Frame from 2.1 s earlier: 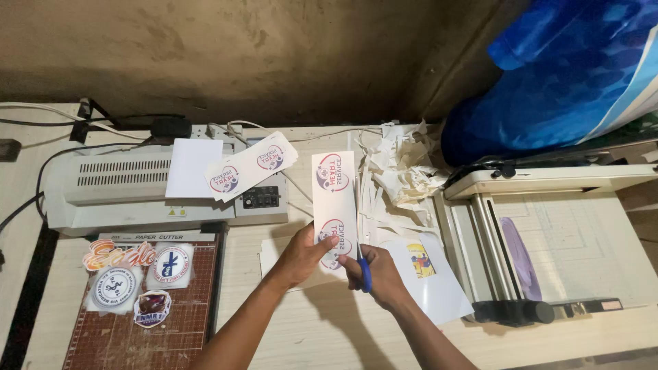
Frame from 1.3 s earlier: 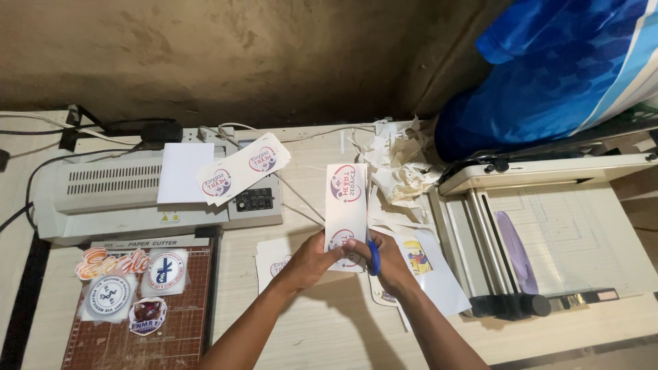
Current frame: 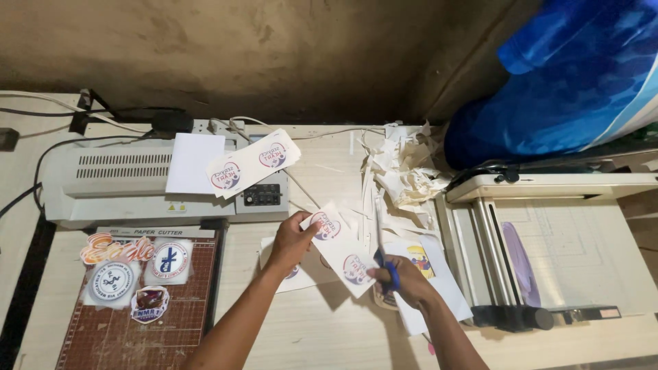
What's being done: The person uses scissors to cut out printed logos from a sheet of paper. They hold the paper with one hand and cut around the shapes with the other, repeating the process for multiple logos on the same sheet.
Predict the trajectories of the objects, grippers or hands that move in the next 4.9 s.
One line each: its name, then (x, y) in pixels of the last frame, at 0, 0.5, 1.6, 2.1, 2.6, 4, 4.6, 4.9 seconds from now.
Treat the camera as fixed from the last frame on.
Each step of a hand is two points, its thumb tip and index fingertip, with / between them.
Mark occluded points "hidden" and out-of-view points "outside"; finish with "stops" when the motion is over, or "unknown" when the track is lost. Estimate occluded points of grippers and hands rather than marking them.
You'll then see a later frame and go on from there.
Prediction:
blue-handled scissors: (380, 250) (386, 238) (382, 243) (380, 250) (394, 252) (375, 269) (388, 246) (377, 230)
paper sheet with two heart logos: (340, 249) (282, 191) (251, 163) stops
paper sheet with two heart logos: (306, 267) (306, 267) (306, 267) (306, 267) (306, 267) (301, 260) (326, 251) (307, 243)
left hand: (321, 224)/(320, 222) (253, 206)/(249, 201) unknown
right hand: (369, 272)/(375, 273) (374, 244)/(370, 256) (369, 254)/(366, 265) (391, 251)/(369, 267) (418, 260)/(389, 275) (364, 269)/(358, 282) (369, 262)/(370, 264) (359, 246)/(360, 248)

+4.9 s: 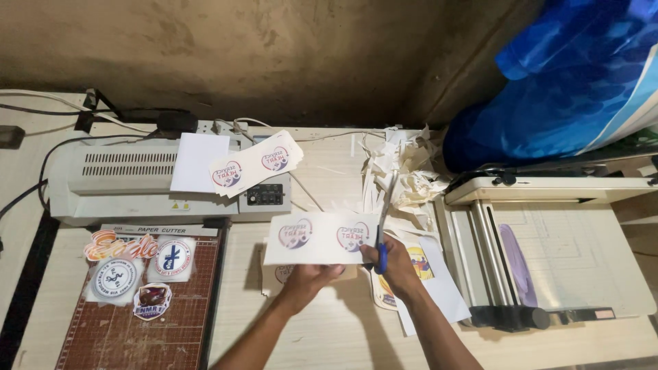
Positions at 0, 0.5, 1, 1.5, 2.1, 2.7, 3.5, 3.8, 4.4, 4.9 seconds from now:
blue-handled scissors: (380, 231) (363, 248) (351, 258) (352, 255) (358, 250) (366, 247) (397, 242) (386, 207) (404, 224) (363, 260)
paper sheet with two heart logos: (322, 237) (284, 213) (290, 209) (293, 207) (298, 208) (311, 215) (348, 236) (355, 276) (327, 237) (292, 214)
left hand: (341, 270)/(338, 251) (328, 221)/(327, 213) (333, 215)/(327, 202) (335, 214)/(332, 202) (340, 219)/(336, 206) (351, 227)/(347, 213) (351, 263)/(355, 255) (340, 309)/(343, 311) (350, 261)/(351, 250) (337, 222)/(336, 217)
right hand: (362, 246)/(363, 249) (347, 268)/(350, 269) (335, 282)/(340, 283) (336, 274)/(341, 282) (340, 270)/(345, 276) (348, 260)/(354, 269) (379, 250)/(376, 257) (368, 231)/(371, 222) (376, 231)/(381, 230) (346, 286)/(351, 283)

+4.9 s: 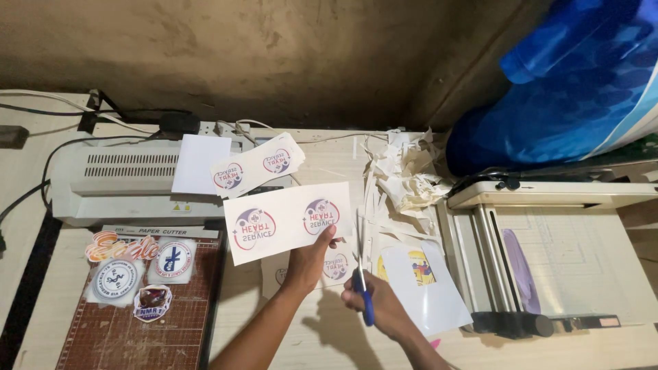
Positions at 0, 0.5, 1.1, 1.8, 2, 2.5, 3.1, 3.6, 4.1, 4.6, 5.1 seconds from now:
blue-handled scissors: (360, 267) (355, 270) (375, 287) (380, 281) (372, 277) (372, 264) (397, 241) (382, 273) (363, 287) (359, 276) (363, 269)
paper sheet with two heart logos: (287, 221) (294, 224) (312, 235) (318, 250) (313, 247) (324, 224) (355, 223) (332, 206) (344, 196) (339, 182) (342, 198)
left hand: (333, 229)/(332, 223) (343, 231)/(342, 217) (369, 248)/(366, 229) (370, 265)/(371, 255) (363, 263)/(363, 251) (362, 246)/(360, 236) (348, 271)/(358, 252) (341, 251)/(340, 247) (348, 242)/(344, 229) (345, 231)/(343, 221) (346, 246)/(347, 239)
right hand: (343, 294)/(348, 290) (336, 298)/(343, 301) (355, 312)/(363, 321) (356, 300)/(366, 312) (350, 297)/(358, 306) (353, 278)/(361, 293) (372, 258)/(379, 262) (359, 292)/(361, 287) (344, 315)/(351, 318) (343, 298)/(350, 307) (343, 292)/(349, 298)

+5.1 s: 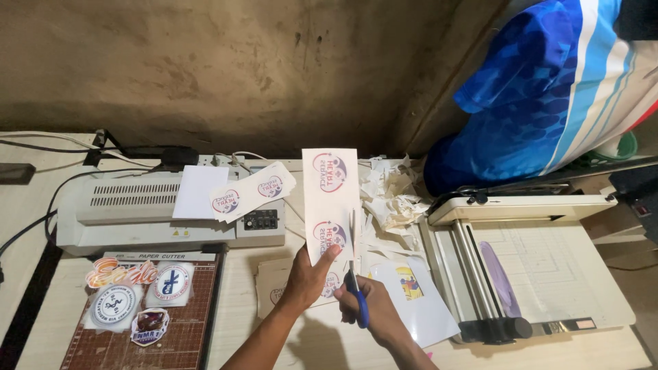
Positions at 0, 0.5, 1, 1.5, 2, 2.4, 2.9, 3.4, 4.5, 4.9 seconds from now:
blue-handled scissors: (353, 270) (353, 267) (359, 263) (359, 259) (368, 251) (367, 249) (376, 244) (363, 241) (343, 273) (345, 270)
paper sheet with two heart logos: (331, 205) (331, 209) (335, 219) (335, 220) (343, 234) (344, 233) (327, 257) (337, 258) (317, 191) (321, 189)
left hand: (335, 246)/(337, 243) (336, 250)/(336, 246) (341, 261)/(341, 255) (339, 263)/(341, 258) (344, 276)/(345, 259) (348, 271)/(347, 254) (316, 270)/(318, 255) (311, 249)/(309, 237) (314, 224)/(321, 218) (316, 223)/(324, 215)
right hand: (335, 292)/(341, 299) (333, 285)/(343, 297) (338, 276)/(344, 287) (339, 270)/(345, 282) (347, 254)/(344, 256) (349, 251)/(347, 256) (356, 256)/(371, 257) (352, 258)/(356, 257) (329, 295)/(333, 298) (331, 291)/(335, 297)

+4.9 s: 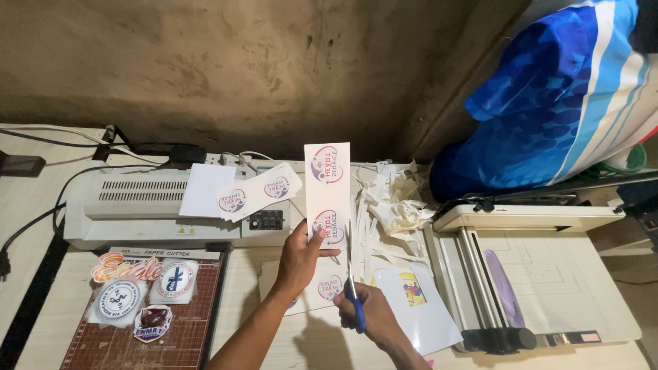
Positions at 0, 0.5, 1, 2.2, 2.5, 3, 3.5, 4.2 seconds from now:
blue-handled scissors: (350, 277) (352, 277) (359, 268) (369, 262) (370, 262) (379, 252) (373, 266) (369, 277)
paper sheet with two heart logos: (328, 195) (331, 198) (342, 211) (349, 219) (350, 220) (360, 234) (357, 251) (336, 278)
left hand: (322, 229)/(330, 221) (326, 232)/(332, 222) (334, 245)/(339, 233) (341, 255)/(346, 247) (341, 255)/(347, 246) (350, 264)/(355, 260) (351, 274)/(357, 273) (307, 252)/(308, 250)
right hand: (335, 298)/(339, 304) (334, 295)/(343, 304) (340, 285)/(346, 292) (347, 264)/(348, 272) (348, 264)/(350, 271) (362, 252)/(356, 257) (358, 264)/(357, 278) (363, 297)/(369, 298)

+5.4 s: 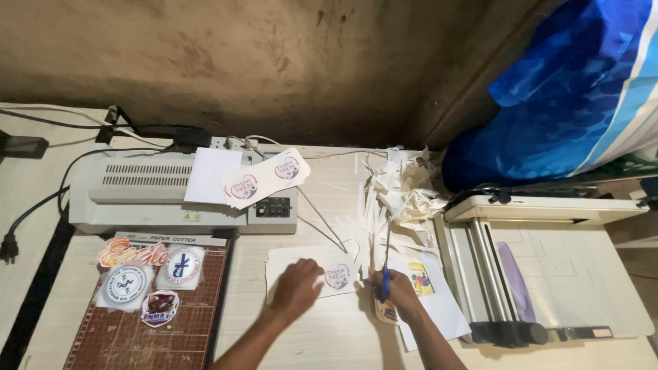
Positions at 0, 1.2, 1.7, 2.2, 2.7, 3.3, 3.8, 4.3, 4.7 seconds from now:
blue-handled scissors: (387, 265) (385, 275) (379, 272) (408, 267) (455, 257) (381, 234) (359, 271) (365, 267) (366, 265)
paper sheet with two heart logos: (315, 274) (324, 272) (326, 271) (369, 285) (409, 266) (324, 241) (305, 215) (317, 216) (321, 214)
left hand: (319, 283)/(319, 270) (330, 284)/(317, 284) (334, 285)/(326, 281) (357, 270)/(360, 259) (364, 243)/(373, 245) (357, 252)/(356, 245) (341, 217)/(340, 206) (350, 221)/(350, 213) (353, 221)/(352, 212)
right hand: (372, 272)/(373, 283) (372, 280)/(369, 292) (367, 272)/(362, 284) (404, 289)/(403, 291) (435, 279)/(437, 282) (361, 252)/(366, 255) (343, 294)/(346, 291) (348, 284)/(351, 289) (348, 281)/(354, 290)

